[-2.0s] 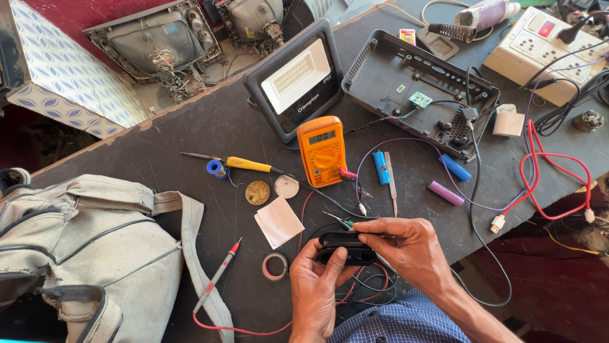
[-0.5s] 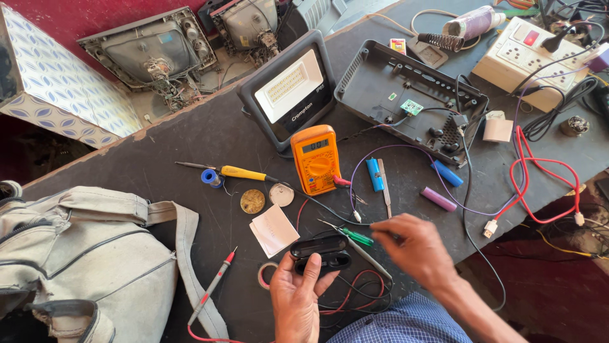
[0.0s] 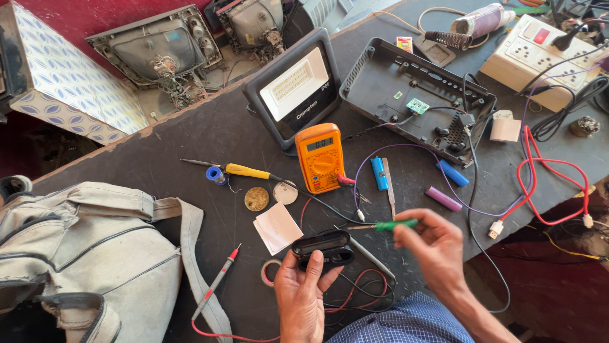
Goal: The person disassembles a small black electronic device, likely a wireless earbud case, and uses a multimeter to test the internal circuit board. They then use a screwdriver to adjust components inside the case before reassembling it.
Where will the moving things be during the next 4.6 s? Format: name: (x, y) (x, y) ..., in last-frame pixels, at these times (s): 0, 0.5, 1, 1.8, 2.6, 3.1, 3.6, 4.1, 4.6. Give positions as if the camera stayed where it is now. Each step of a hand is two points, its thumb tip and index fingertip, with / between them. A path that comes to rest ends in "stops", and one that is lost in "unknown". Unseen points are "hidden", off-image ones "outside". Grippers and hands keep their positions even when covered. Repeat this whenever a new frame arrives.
black oval earbud case lid: (320, 242) (324, 238) (323, 237) (330, 239) stops
green-handled screwdriver: (384, 226) (395, 226) (395, 227) (379, 232) (370, 232) (371, 231) (372, 231) (371, 231) (381, 227)
left hand: (318, 252)/(318, 244) (321, 248)/(322, 241) (321, 247)/(321, 240) (327, 249)/(327, 238) stops
right hand: (398, 227)/(394, 218) (400, 220)/(404, 201) (382, 229)/(412, 192) (362, 233)/(354, 222) (354, 232)/(351, 240) (354, 233)/(351, 238) (355, 232)/(352, 239) (355, 232)/(352, 240) (370, 226)/(357, 225)

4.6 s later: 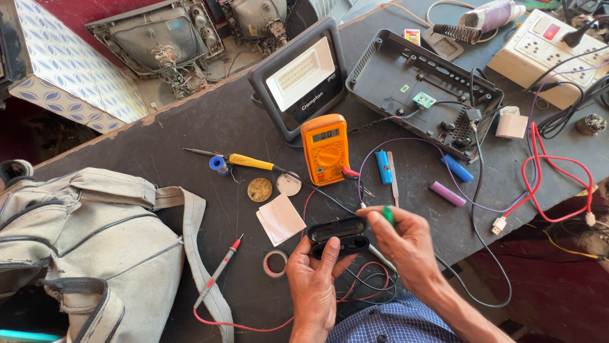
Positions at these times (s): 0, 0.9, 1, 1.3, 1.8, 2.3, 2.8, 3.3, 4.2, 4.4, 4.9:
green-handled screwdriver: (387, 216) (422, 238) (418, 241) (410, 246) (409, 251) (404, 257) (402, 255) (401, 255) (401, 254) (401, 252) (415, 226)
right hand: (374, 217)/(361, 216) (402, 238)/(413, 226) (397, 240)/(409, 228) (389, 245)/(400, 231) (389, 247)/(399, 238) (382, 250)/(391, 243) (381, 249)/(389, 241) (380, 249)/(389, 242) (380, 247)/(389, 240) (380, 247)/(389, 240) (397, 224)/(401, 212)

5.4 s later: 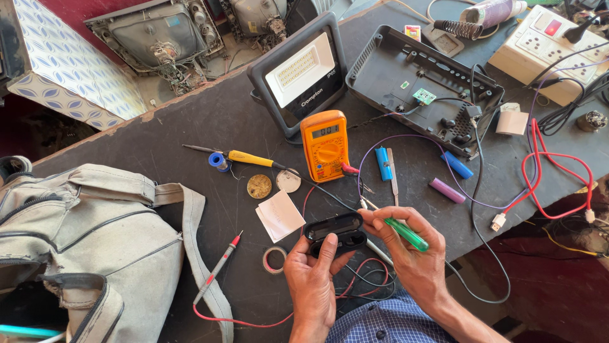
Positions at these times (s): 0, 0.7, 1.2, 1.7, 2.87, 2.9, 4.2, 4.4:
green-handled screwdriver: (397, 227) (403, 234) (400, 232) (410, 253) (398, 241) (399, 241) (401, 261) (400, 261)
right hand: (379, 223)/(373, 215) (385, 229)/(378, 217) (383, 228)/(377, 215) (393, 246)/(385, 227) (381, 237)/(374, 212) (381, 237)/(374, 213) (382, 252)/(377, 235) (381, 254)/(375, 235)

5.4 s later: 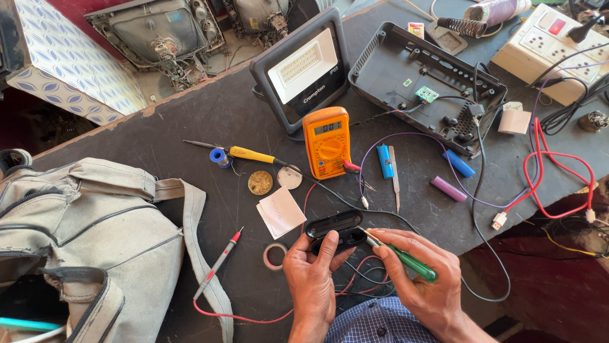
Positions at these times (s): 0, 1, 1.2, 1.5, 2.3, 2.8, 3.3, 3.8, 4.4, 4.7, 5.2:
black oval earbud case lid: (333, 223) (335, 223) (336, 222) (336, 222) (332, 225) (325, 227) (321, 226) (330, 225) stops
green-handled screwdriver: hidden (422, 246) (420, 246) (426, 246) (417, 229) (425, 218) (441, 197) (422, 176) (426, 163) stops
left hand: (332, 232)/(334, 226) (334, 232)/(336, 227) (334, 232)/(336, 227) (333, 233)/(335, 227) (329, 233)/(334, 231) (321, 235)/(327, 228) (319, 236)/(324, 229) (326, 236)/(332, 227) stops
right hand: (380, 248)/(375, 231) (392, 239)/(383, 226) (390, 241)/(382, 227) (394, 240)/(384, 227) (399, 227)/(387, 220) (405, 216)/(398, 216) (415, 207)/(415, 197) (407, 199)/(419, 183) (395, 204)/(392, 197) (396, 201)/(393, 195) (394, 205)/(389, 199)

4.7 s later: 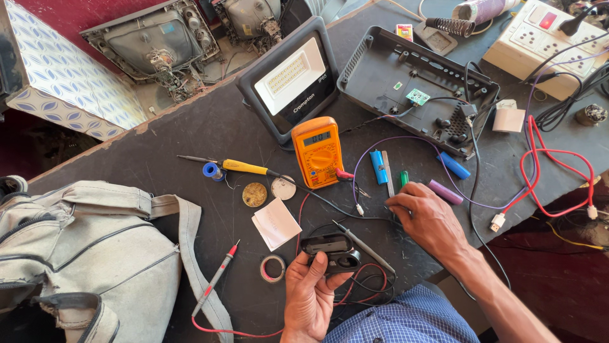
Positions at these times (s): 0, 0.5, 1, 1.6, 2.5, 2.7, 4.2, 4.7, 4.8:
black oval earbud case lid: (325, 244) (325, 243) (331, 243) (337, 245) (357, 226) (359, 224) (354, 224) stops
left hand: (321, 252)/(330, 245) (320, 251)/(329, 244) (327, 251)/(331, 243) (338, 252)/(339, 243) (337, 258)/(329, 236) (339, 260)/(331, 238) (343, 267)/(333, 243) stops
right hand: (393, 210)/(390, 203) (391, 213)/(386, 207) (370, 252)/(368, 248) (367, 246)/(366, 238) (374, 226)/(374, 219) (379, 234)/(378, 228) (372, 262)/(369, 258) stops

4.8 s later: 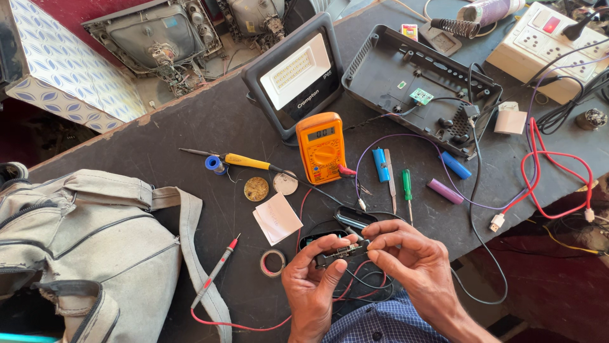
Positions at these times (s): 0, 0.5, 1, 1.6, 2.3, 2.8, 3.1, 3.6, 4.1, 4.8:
black earbud case body with circuit board: (342, 252) (339, 255) (338, 256) (339, 256) (340, 255) (341, 255) (338, 253) (330, 260) (336, 264) (343, 265)
black oval earbud case lid: (355, 218) (355, 218) (355, 218) (355, 218) (355, 218) (355, 218) (355, 218) (356, 220) (368, 221) (342, 249)
left hand: (345, 261)/(336, 236) (342, 263)/(332, 238) (342, 264)/(333, 238) (345, 266)/(335, 241) (345, 260)/(334, 237) (344, 262)/(326, 248) (337, 260)/(317, 245) (329, 258)/(311, 245) (339, 264)/(321, 245) (345, 263)/(324, 229)
right hand: (374, 256)/(370, 251) (373, 262)/(369, 254) (373, 264)/(368, 259) (372, 263)/(367, 257) (370, 259)/(365, 252) (372, 259)/(367, 252) (374, 252)/(368, 242) (367, 232)/(371, 210) (372, 227)/(372, 216) (358, 252)/(349, 234)

